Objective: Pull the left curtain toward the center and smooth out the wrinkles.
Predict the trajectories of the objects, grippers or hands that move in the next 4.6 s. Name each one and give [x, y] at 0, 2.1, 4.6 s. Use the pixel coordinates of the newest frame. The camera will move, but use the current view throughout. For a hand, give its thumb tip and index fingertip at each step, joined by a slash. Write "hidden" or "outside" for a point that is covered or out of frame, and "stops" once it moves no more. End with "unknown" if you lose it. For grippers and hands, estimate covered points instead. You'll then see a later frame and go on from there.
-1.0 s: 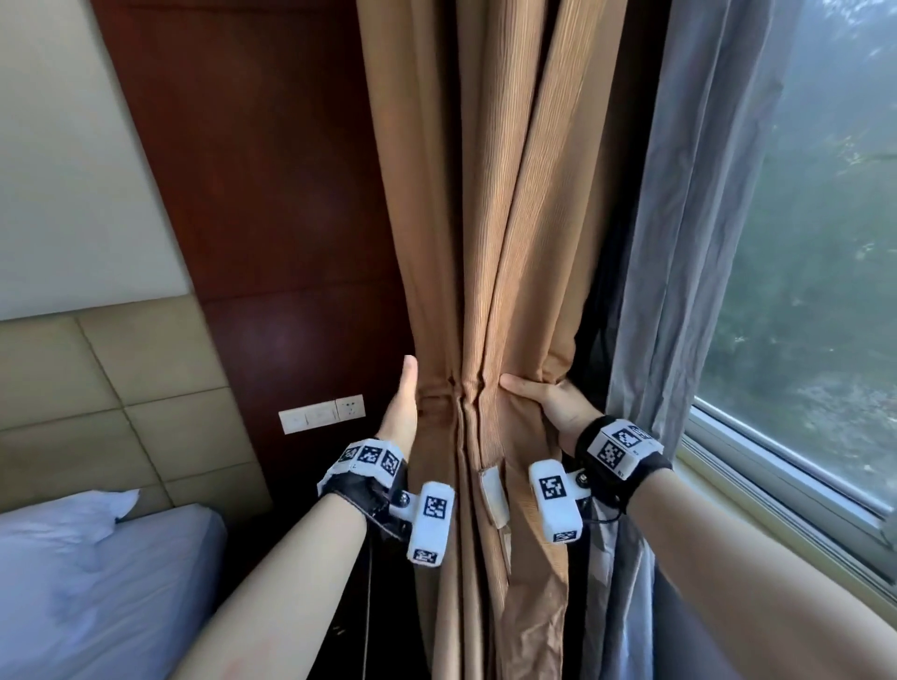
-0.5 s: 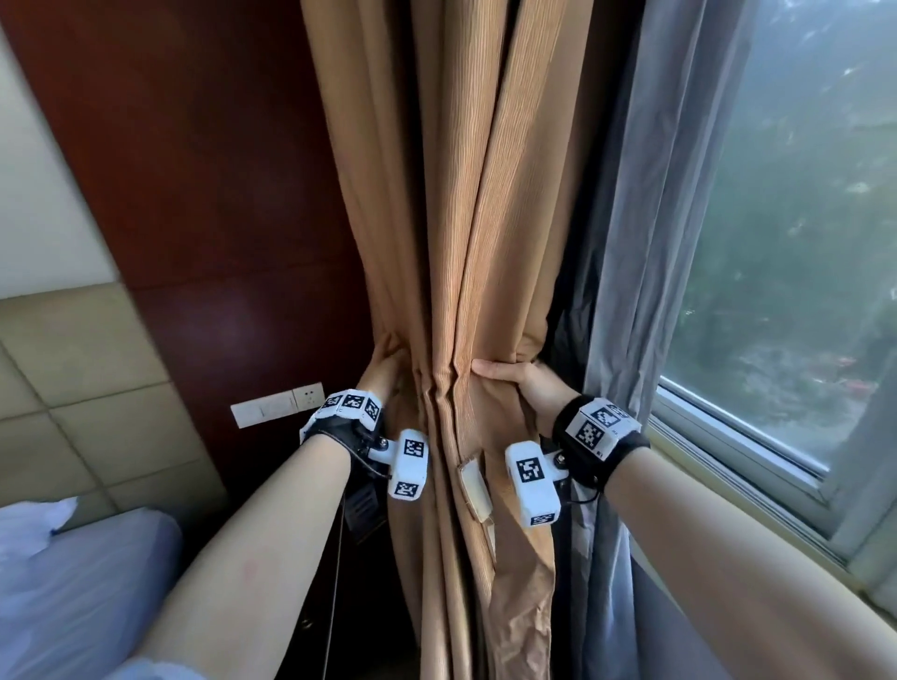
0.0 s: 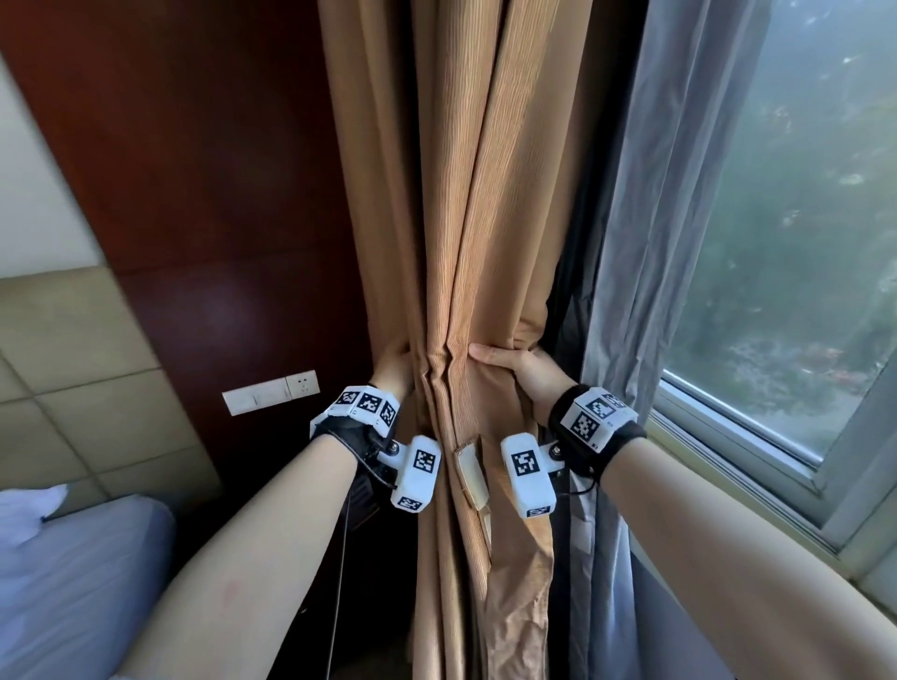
tan ribbed curtain: [457, 311] [462, 283] [482, 304]
left hand: [425, 344]/[439, 345] [410, 328]/[427, 328] [424, 340]/[429, 333]
right hand: [468, 351]/[471, 343] [460, 333]/[454, 332] [485, 328]/[486, 323]

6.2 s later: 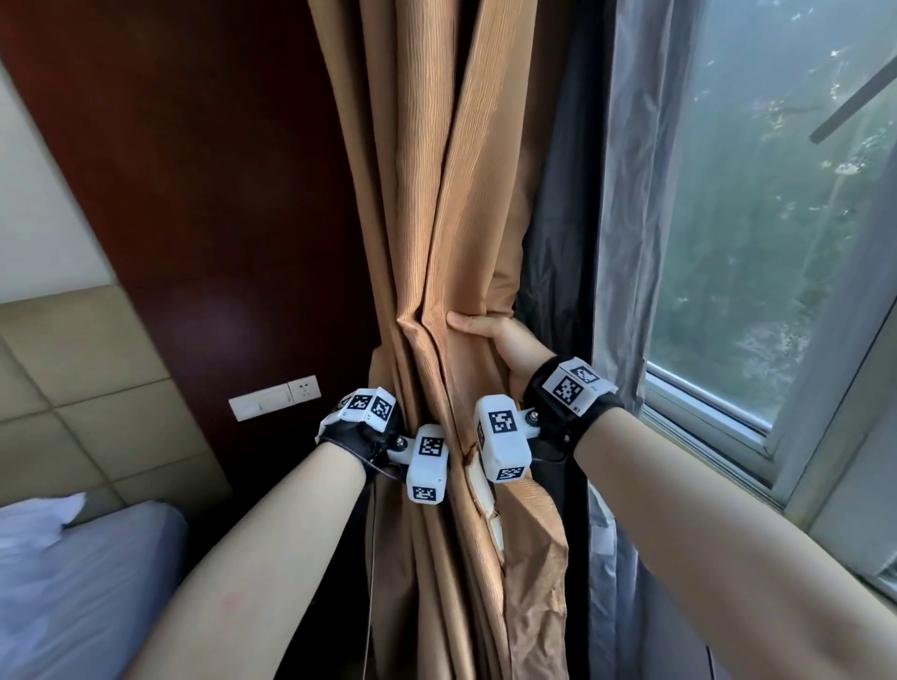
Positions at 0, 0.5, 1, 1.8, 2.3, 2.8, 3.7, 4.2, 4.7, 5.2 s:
tan ribbed curtain: [442, 301] [435, 310] [425, 306] [430, 302] [449, 321] [452, 321] [449, 315] [450, 321] stops
right hand: [445, 320]/[441, 325] [443, 328]/[440, 328] [449, 328]/[449, 326] [422, 328]/[425, 328] [452, 326]/[447, 328] [450, 321]/[446, 334] [446, 320]/[448, 323] [451, 329]/[457, 330] [452, 328]/[462, 329] [442, 326]/[458, 320]

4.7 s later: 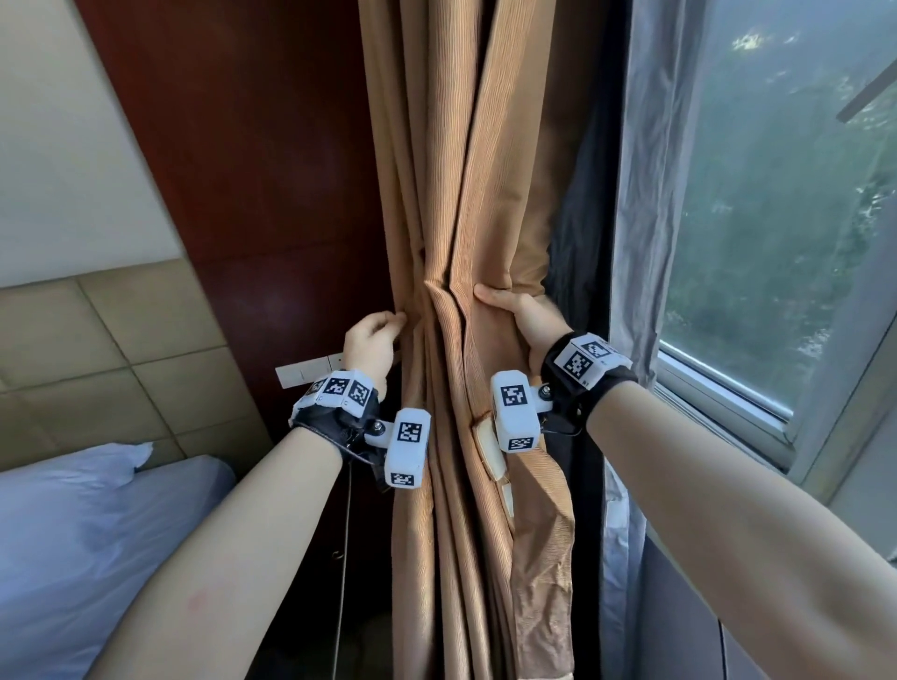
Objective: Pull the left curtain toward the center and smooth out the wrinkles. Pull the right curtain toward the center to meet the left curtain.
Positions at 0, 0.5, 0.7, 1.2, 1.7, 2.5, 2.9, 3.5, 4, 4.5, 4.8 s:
tan ribbed curtain: [462, 287] [467, 292] [473, 293] [467, 293] [470, 296] [454, 298] [448, 303] [458, 292] [448, 291] [428, 302] [409, 302]
silver-gray blackout curtain: [617, 287] [617, 287] [617, 287] [617, 287] [617, 287] [617, 287] [617, 287] [617, 287] [617, 287] [600, 294] [592, 287]
left hand: [406, 314]/[411, 318] [455, 320]/[471, 331] [448, 301]/[401, 315] [468, 289]/[405, 375] [428, 317]/[433, 312] [443, 299]/[433, 316] [458, 337]/[452, 326] [480, 341]/[473, 321] [457, 333]/[458, 320] [417, 338]/[421, 330] [387, 342]/[390, 339]
right hand: [469, 293]/[479, 295] [460, 291]/[478, 289] [456, 297]/[475, 296] [468, 294]/[472, 303] [470, 292]/[472, 302] [456, 288]/[471, 301] [444, 297]/[453, 300] [457, 300]/[456, 308] [467, 291]/[492, 296] [533, 314]/[576, 280] [524, 311]/[537, 274]

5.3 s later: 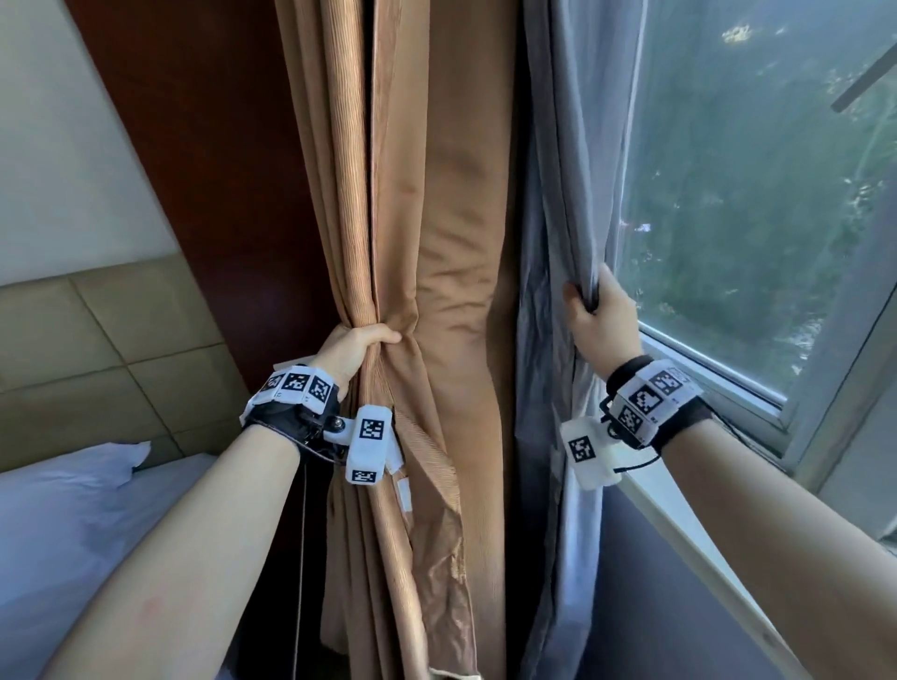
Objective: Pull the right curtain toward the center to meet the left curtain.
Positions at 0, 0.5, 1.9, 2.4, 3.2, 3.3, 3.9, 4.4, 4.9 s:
tan ribbed curtain: [418, 306] [416, 306] [432, 291] [420, 293] [404, 300] [405, 299] [428, 299] [411, 302] [413, 298]
silver-gray blackout curtain: [563, 294] [539, 293] [532, 298] [523, 300] [509, 313] [510, 310] [530, 300] [525, 315] [520, 318]
left hand: [404, 335]/[406, 333] [427, 336]/[421, 333] [469, 313]/[460, 312] [455, 321]/[448, 312] [444, 325]/[434, 317] [444, 324]/[436, 319] [479, 327]/[462, 312] [444, 317]/[425, 311] [442, 316]/[417, 309]
right hand: [568, 286]/[570, 285] [478, 303]/[480, 305] [535, 297]/[599, 261] [567, 281]/[592, 263] [525, 313]/[538, 322] [525, 319]/[543, 329] [466, 337]/[468, 337] [546, 310]/[610, 266] [558, 308]/[565, 302]

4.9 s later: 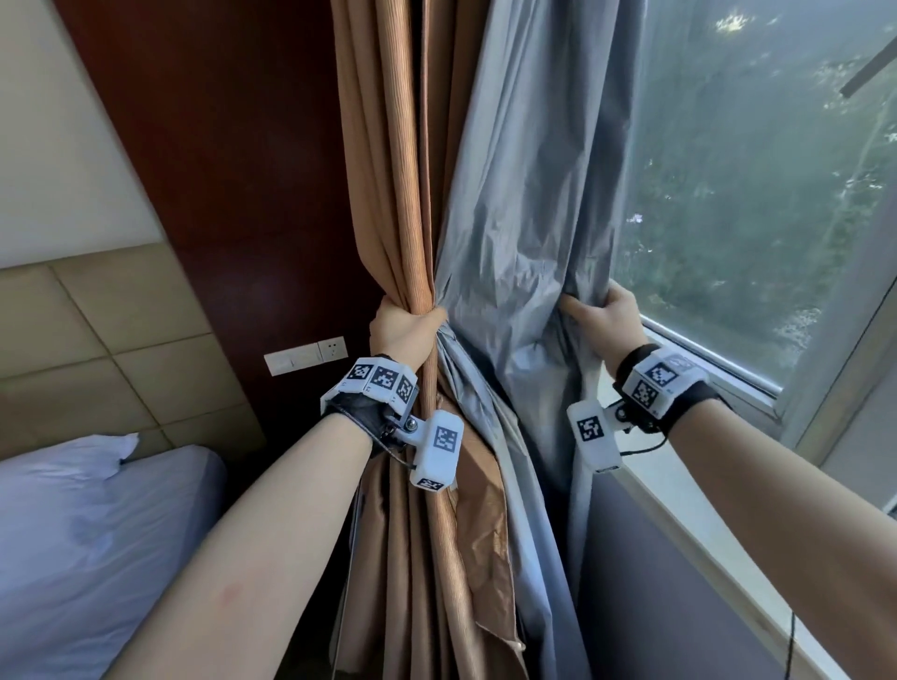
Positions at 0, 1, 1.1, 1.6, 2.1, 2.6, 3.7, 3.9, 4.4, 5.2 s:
tan ribbed curtain: [409, 287] [427, 285] [425, 282] [389, 286] [344, 288] [360, 287] [404, 287] [389, 287] [359, 286] [397, 289]
silver-gray blackout curtain: [519, 308] [519, 281] [512, 282] [485, 292] [432, 299] [455, 302] [488, 299] [467, 299] [441, 302] [449, 289]
left hand: [439, 305]/[413, 299] [483, 298]/[456, 294] [476, 303]/[452, 298] [422, 316]/[404, 307] [374, 310]/[356, 302] [391, 304]/[369, 301] [445, 309]/[425, 304] [433, 314]/[418, 306] [398, 305]/[375, 298] [463, 298]/[419, 305]
right hand: [558, 298]/[565, 292] [465, 316]/[463, 316] [460, 328]/[449, 319] [505, 268]/[576, 242] [465, 296]/[476, 291] [472, 299]/[492, 320] [497, 285]/[536, 254] [489, 286]/[515, 281] [465, 305]/[467, 304] [447, 323]/[448, 334]

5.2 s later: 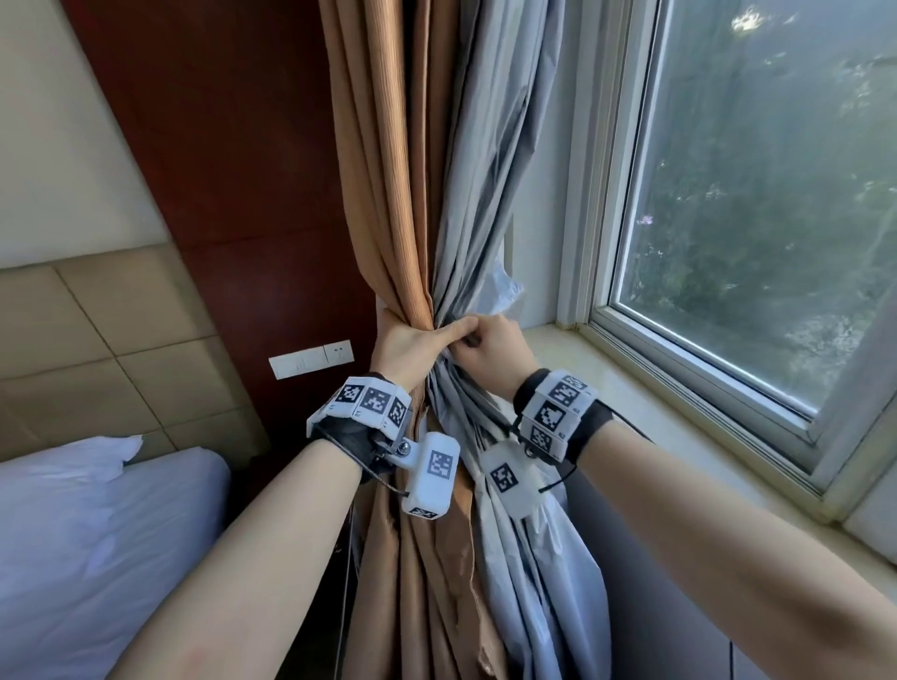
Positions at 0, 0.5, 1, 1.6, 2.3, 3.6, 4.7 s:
tan ribbed curtain: [406, 301] [399, 298] [382, 301] [410, 297] stops
silver-gray blackout curtain: [462, 301] [469, 313] [458, 321] [484, 317] [471, 306] [462, 302] [459, 307]
left hand: [477, 313]/[430, 317] [443, 321]/[406, 316] [430, 325]/[401, 320] [455, 314]/[414, 309] [461, 316]/[417, 316] [474, 320]/[453, 312] [460, 333]/[462, 344]
right hand: [460, 338]/[461, 351] [482, 320]/[512, 290] [468, 358]/[480, 371] [508, 313]/[503, 308] [482, 344]/[456, 340] [432, 346]/[421, 324] [434, 348]/[427, 350]

